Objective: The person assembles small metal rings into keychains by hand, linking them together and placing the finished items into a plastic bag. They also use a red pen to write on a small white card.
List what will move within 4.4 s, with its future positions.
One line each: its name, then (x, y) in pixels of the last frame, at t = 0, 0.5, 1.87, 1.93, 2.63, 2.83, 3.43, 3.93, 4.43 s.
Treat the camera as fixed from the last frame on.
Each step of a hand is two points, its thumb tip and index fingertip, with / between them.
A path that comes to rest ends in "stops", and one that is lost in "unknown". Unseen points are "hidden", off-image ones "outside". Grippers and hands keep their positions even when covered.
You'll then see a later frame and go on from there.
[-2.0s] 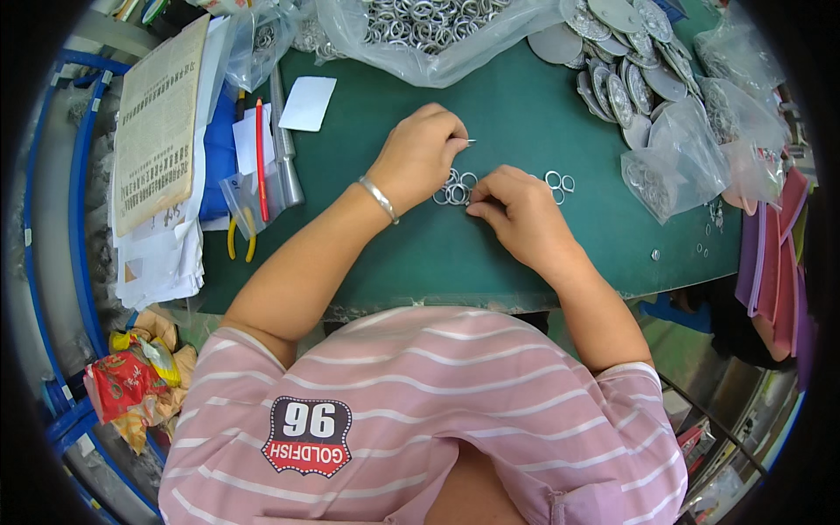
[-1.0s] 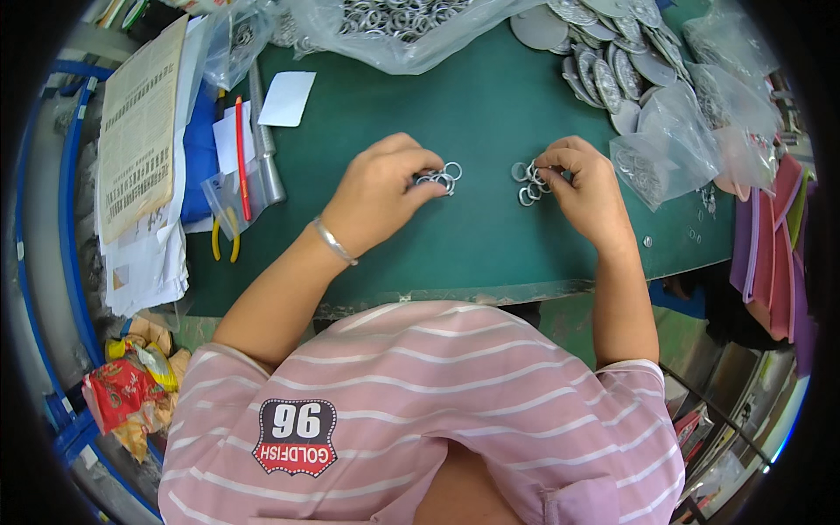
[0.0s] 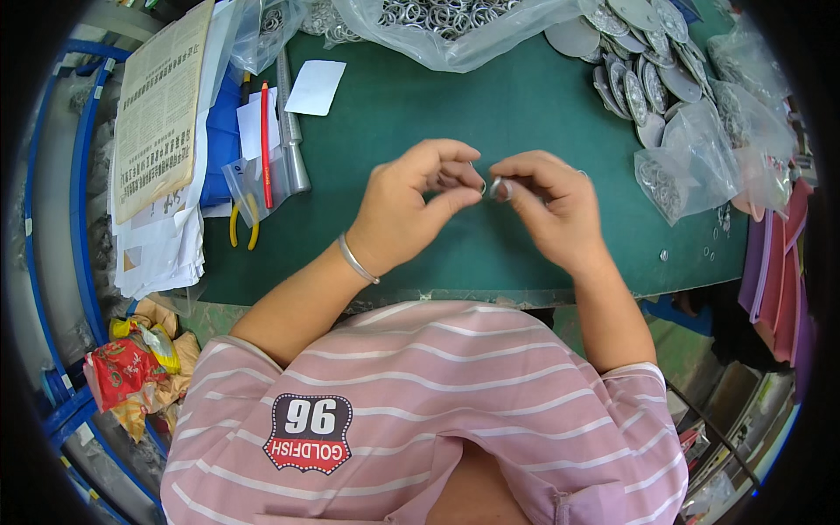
white card marked in red: (315, 87) (315, 87) (315, 87) (315, 87) (315, 87) (315, 87) (315, 87) (313, 103) (383, 225)
silver metal ring: hidden hidden (429, 178) (430, 179) (442, 184) (474, 185) (490, 196) hidden hidden
left hand: (470, 191)/(470, 157) (453, 187)/(451, 170) (426, 172)/(425, 167) (426, 171)/(426, 166) (432, 175)/(436, 168) (464, 177)/(464, 169) (432, 198)/(432, 189) (341, 208)/(327, 177) (371, 237)/(382, 223)
right hand: (507, 185)/(499, 172) (492, 192)/(482, 179) (484, 172)/(469, 165) (482, 177)/(462, 170) (530, 189)/(520, 178) (578, 180)/(569, 164) (487, 184)/(482, 172) (360, 112)/(360, 112) (285, 151)/(275, 148)

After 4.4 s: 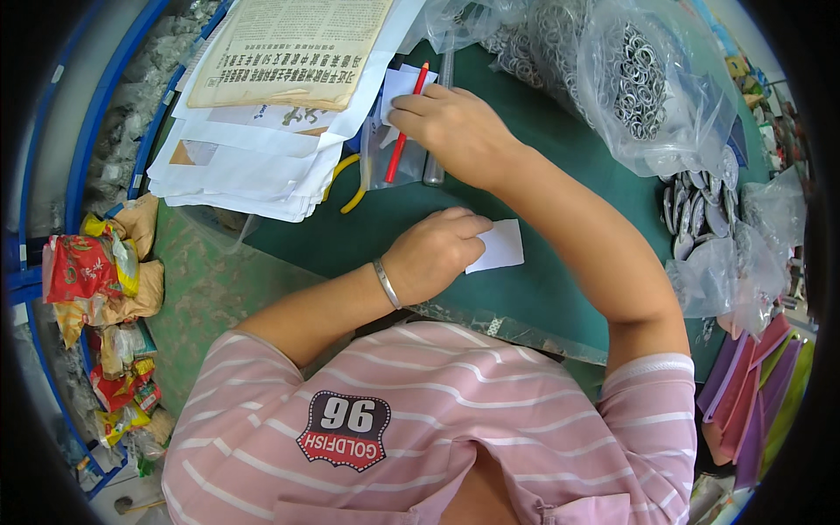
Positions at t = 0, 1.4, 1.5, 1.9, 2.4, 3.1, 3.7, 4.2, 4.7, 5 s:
red pencil: (407, 122) (588, 295) (587, 296) (590, 299) (513, 261) (415, 126) stops
white card marked in red: (495, 245) (525, 250) (525, 250) (523, 250) (542, 262) stops
bunch of silver metal rings: (621, 266) (621, 266) (621, 266) (621, 266) (621, 266) (594, 247) (663, 218) (623, 266) hidden hidden
left hand: (463, 250)/(480, 243) (485, 312)/(514, 278) (485, 312)/(514, 278) (484, 312)/(514, 280) (528, 247)/(530, 232) (507, 178)/(526, 146) (632, 174)/(641, 166) (598, 239)/(612, 231) (621, 232)/(631, 227) (656, 89)/(666, 62)
right hand: (422, 136)/(413, 128) (556, 265)/(563, 275) (557, 264)/(563, 279) (561, 264)/(568, 277) (534, 271)/(553, 233) (571, 264)/(590, 235) (644, 182)/(654, 202) (625, 264)/(630, 252) (705, 168)/(716, 162) (721, 67)/(729, 48)

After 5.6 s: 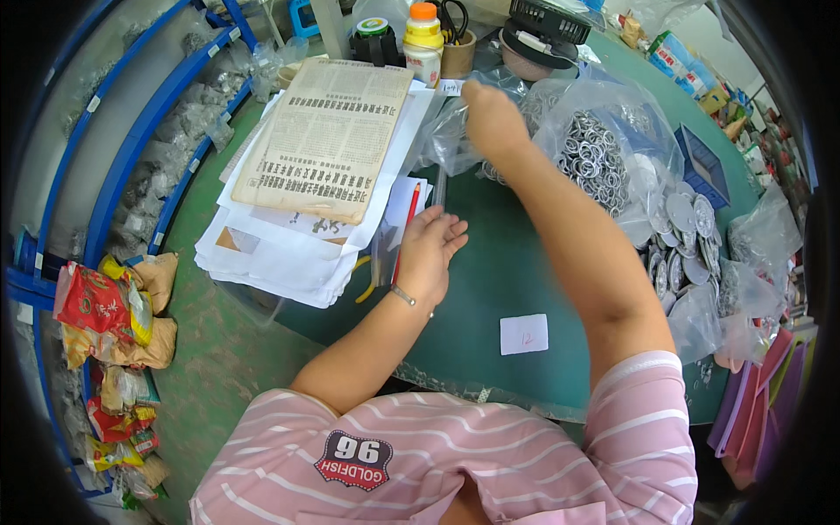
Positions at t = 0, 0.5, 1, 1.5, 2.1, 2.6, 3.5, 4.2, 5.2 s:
white card marked in red: (524, 333) (524, 333) (604, 326) (608, 332) stops
small clear plastic bag: (459, 131) (489, 296) (505, 309) (540, 327) (557, 313) (472, 282) (472, 94) hidden hidden
batch of silver metal rings: hidden (446, 288) (467, 290) (499, 319) (523, 307) (514, 319) (514, 319) (529, 314) (532, 297)
left hand: (444, 212)/(445, 206) (472, 263)/(485, 254) (489, 259)/(494, 269) (555, 278)/(558, 267) (569, 271)/(577, 262) (417, 250)/(419, 253) (440, 317)/(427, 281) (507, 343)/(522, 333) (512, 367)/(525, 362)
right hand: (475, 106)/(469, 97) (567, 316)/(587, 268) (582, 356)/(600, 329) (522, 367)/(555, 324) (544, 357)/(558, 326) (537, 344)/(543, 313) (497, 135)/(470, 144) (558, 364)/(554, 344) (575, 377)/(596, 341)

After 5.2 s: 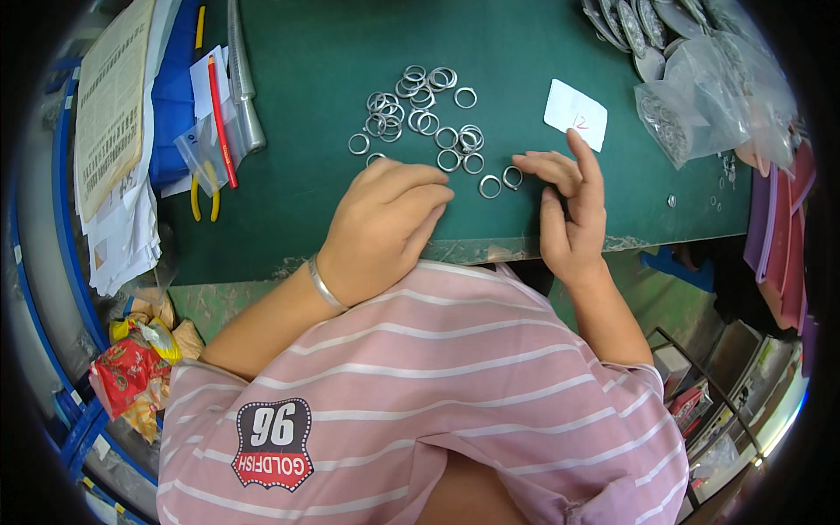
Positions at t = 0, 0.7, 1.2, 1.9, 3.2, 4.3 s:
left hand: (435, 206)/(447, 194) (433, 204)/(449, 194) (438, 159)/(452, 137) (436, 180)/(453, 167) (407, 145)/(413, 132) (369, 146)/(370, 134)
right hand: (548, 192)/(558, 130) (500, 190)/(488, 150) (476, 149)/(481, 127) (490, 173)/(462, 147) (440, 141)/(428, 123) (455, 84)/(450, 68)

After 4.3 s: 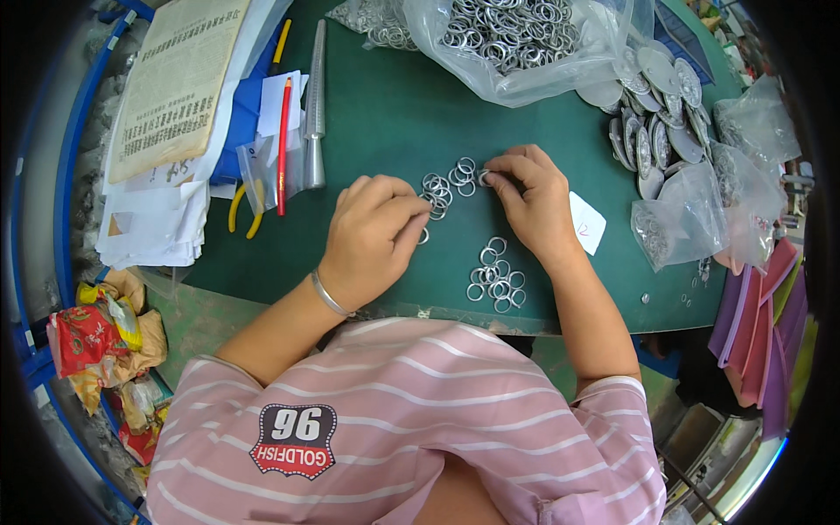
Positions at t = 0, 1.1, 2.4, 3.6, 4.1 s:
left hand: (416, 216)/(421, 208) (402, 208)/(405, 198) (401, 213)/(397, 202) (371, 207)/(380, 195) (370, 210)/(377, 201)
right hand: (493, 178)/(492, 163) (465, 183)/(467, 171) (442, 171)/(443, 162) (448, 211)/(439, 199) (417, 244)/(403, 228)

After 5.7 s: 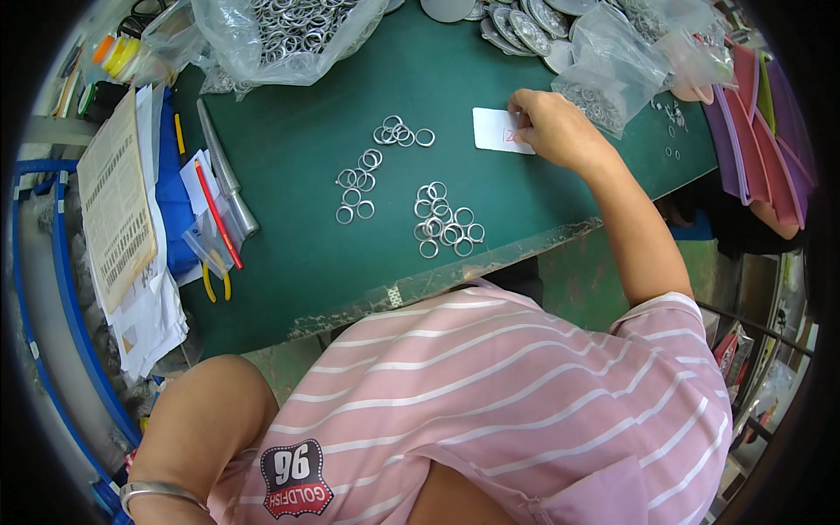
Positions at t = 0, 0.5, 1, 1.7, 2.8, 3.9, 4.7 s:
red pencil: (217, 217) (217, 217) (217, 217) (217, 217) (363, 197) (402, 276) (373, 267)
white card marked in red: (503, 131) (505, 122) (329, 267) (297, 285) (343, 263) stops
right hand: (521, 131)/(520, 116) (518, 127)/(521, 109) (351, 258)/(325, 234) (330, 283)/(312, 282) (352, 203)/(353, 181) (357, 275)/(369, 274) (331, 252)/(322, 245)

